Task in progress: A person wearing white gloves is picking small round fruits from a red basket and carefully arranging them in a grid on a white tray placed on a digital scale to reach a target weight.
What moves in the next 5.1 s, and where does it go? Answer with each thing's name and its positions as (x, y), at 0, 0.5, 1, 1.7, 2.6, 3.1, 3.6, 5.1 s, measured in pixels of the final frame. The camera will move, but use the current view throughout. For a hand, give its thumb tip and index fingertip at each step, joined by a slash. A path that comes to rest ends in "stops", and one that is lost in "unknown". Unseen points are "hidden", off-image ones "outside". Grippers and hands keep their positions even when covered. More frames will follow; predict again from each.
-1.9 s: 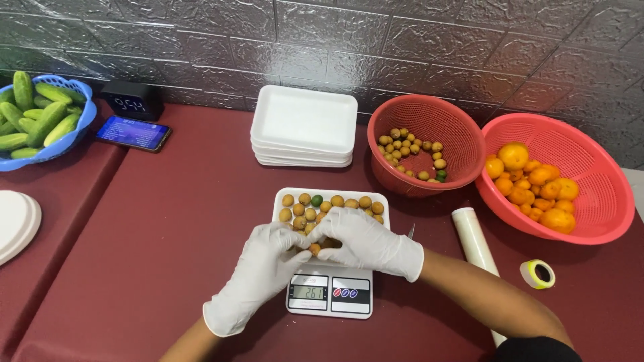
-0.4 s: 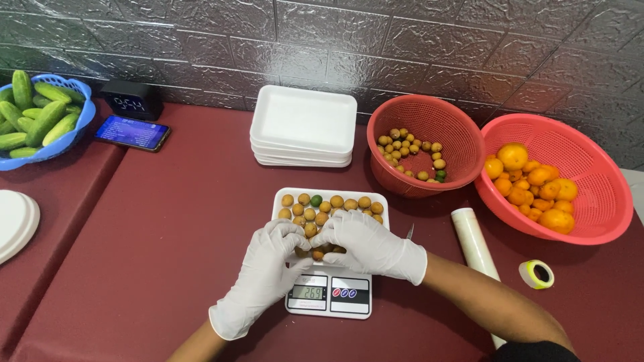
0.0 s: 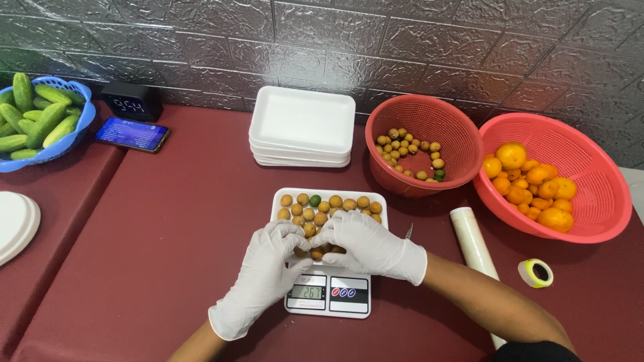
left hand: (310, 262)/(304, 251) (316, 254)/(309, 242) (358, 222)/(356, 205) (416, 142)/(429, 112) (411, 156)/(405, 146) (409, 162)/(401, 153) (411, 159)/(403, 155) (417, 141)/(422, 133)
right hand: (322, 260)/(314, 247) (331, 253)/(320, 240) (359, 216)/(358, 203) (443, 134)/(443, 106) (420, 149)/(412, 127) (422, 154)/(417, 151) (421, 163)/(419, 160) (419, 141)/(417, 136)

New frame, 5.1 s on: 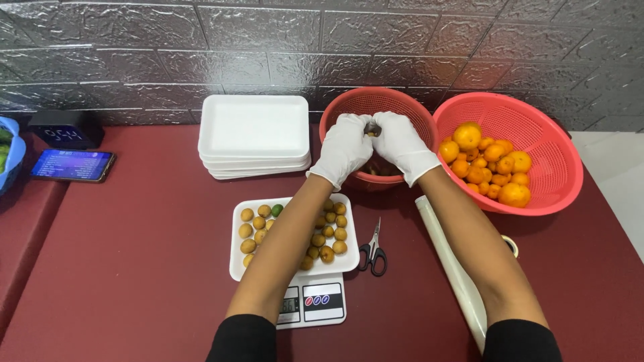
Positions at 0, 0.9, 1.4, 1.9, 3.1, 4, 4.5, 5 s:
small round tan fruit: (370, 133) (355, 193) (347, 238) (342, 254) (341, 255) (338, 258) (342, 250) (343, 246)
left hand: (371, 137)/(375, 127) (350, 198)/(356, 183) (343, 255)/(348, 238) (332, 254)/(340, 240) (328, 269)/(329, 257) (328, 262)/(321, 256) (326, 261)/(320, 256) (336, 269)/(330, 267)
right hand: (374, 136)/(371, 131) (356, 202)/(350, 189) (347, 245)/(345, 235) (346, 263)/(342, 249) (334, 244)/(334, 228) (342, 257)/(346, 241) (350, 254)/(353, 245) (354, 247)/(360, 243)

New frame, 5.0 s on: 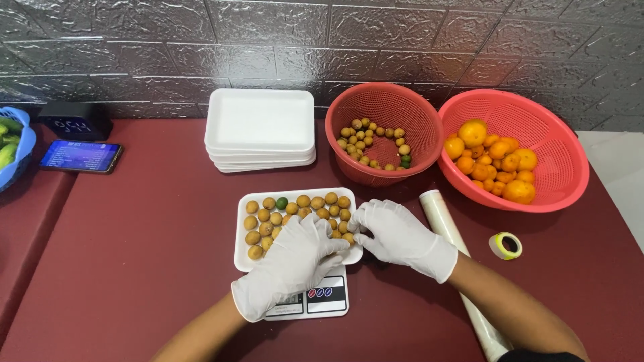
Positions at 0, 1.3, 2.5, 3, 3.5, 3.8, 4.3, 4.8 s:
left hand: (341, 260)/(335, 259) (339, 264)/(332, 259) (334, 253)/(334, 246) (335, 256)/(333, 247) (334, 252)/(334, 242) stops
right hand: (359, 239)/(365, 236) (356, 247)/(357, 236) (350, 254)/(364, 240) (359, 246)/(361, 231) (357, 249)/(362, 234) (360, 247)/(364, 233) (359, 248)/(360, 233) (355, 252)/(358, 238)

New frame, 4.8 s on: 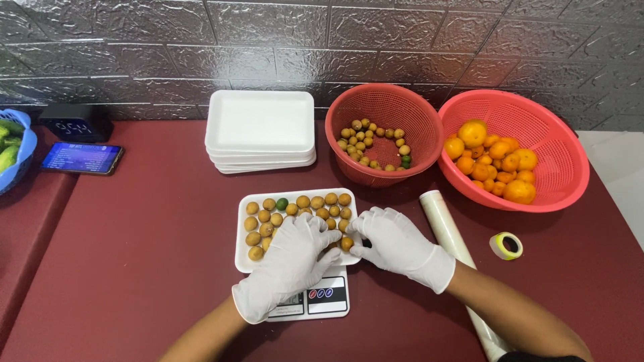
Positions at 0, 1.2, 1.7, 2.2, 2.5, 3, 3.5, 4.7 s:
left hand: (336, 254)/(336, 243) (335, 254)/(334, 241) (332, 252)/(333, 236) (342, 223)/(340, 210) (343, 183)/(345, 175) (364, 147)/(366, 142) (371, 137)/(370, 122) (375, 143)/(368, 134)
right hand: (355, 253)/(358, 239) (360, 243)/(362, 232) (359, 243)/(363, 229) (374, 185)/(396, 198) (400, 149)/(399, 151) (387, 112)/(387, 103) (372, 146)/(365, 141) (380, 149)/(380, 147)

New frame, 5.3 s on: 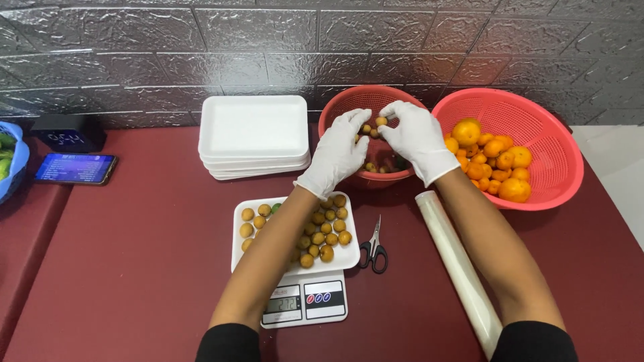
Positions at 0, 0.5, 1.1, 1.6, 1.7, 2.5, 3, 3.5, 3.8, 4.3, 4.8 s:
small round tan fruit: (381, 122) (378, 154) (358, 210) (346, 240) (346, 243) (341, 253) stops
left hand: (366, 139)/(370, 112) (355, 178)/(375, 147) (339, 229)/(353, 213) (324, 250)/(340, 243) (321, 254)/(342, 247) (303, 252)/(321, 252) (290, 251)/(307, 251) (281, 253)/(303, 244) (272, 248)/(292, 239) (260, 248)/(279, 237) (256, 250)/(276, 239)
right hand: (381, 128)/(383, 116) (379, 166)/(379, 144) (358, 224)/(357, 201) (349, 252)/(345, 233) (346, 256)/(343, 237) (347, 262)/(342, 249) (346, 260)/(339, 246) (349, 259)/(339, 245) (350, 258)/(340, 245) (347, 257)/(340, 245) (342, 258)/(336, 245)

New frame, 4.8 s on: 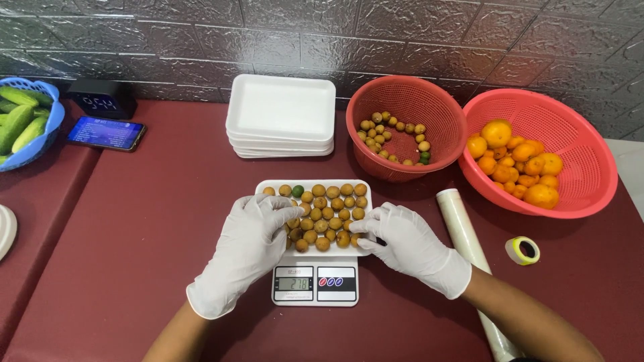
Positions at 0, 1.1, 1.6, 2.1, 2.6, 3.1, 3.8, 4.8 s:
left hand: (277, 227)/(298, 218) (371, 168)/(374, 164) (400, 139)/(403, 129) (396, 141)/(403, 139) (394, 147)/(391, 146) (396, 148)/(386, 148) (398, 148)/(386, 148) (400, 127)/(403, 117)
right hand: (360, 244)/(354, 231) (425, 165)/(421, 156) (430, 122)/(424, 111) (412, 119)/(402, 113) (409, 133)/(400, 134) (402, 153)/(397, 158) (401, 164)/(404, 163) (398, 128)/(404, 109)

